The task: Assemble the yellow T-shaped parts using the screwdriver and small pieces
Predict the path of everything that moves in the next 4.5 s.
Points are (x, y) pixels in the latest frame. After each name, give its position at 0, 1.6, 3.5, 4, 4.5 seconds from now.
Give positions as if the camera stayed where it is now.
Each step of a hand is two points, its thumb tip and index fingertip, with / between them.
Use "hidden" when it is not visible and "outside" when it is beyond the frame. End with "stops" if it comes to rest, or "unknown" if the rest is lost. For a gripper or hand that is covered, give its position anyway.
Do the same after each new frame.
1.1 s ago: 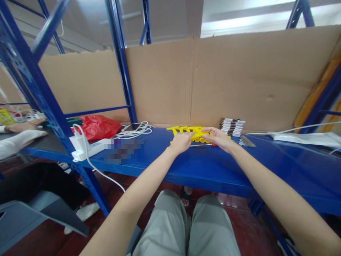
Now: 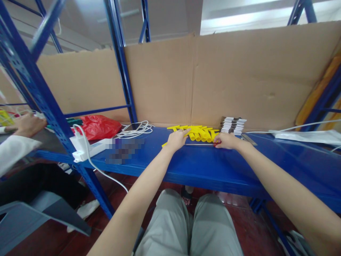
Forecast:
red-handled screwdriver: (209, 144) (251, 146) stops
right hand: (216, 145)/(215, 145) (261, 147)/(262, 148) unknown

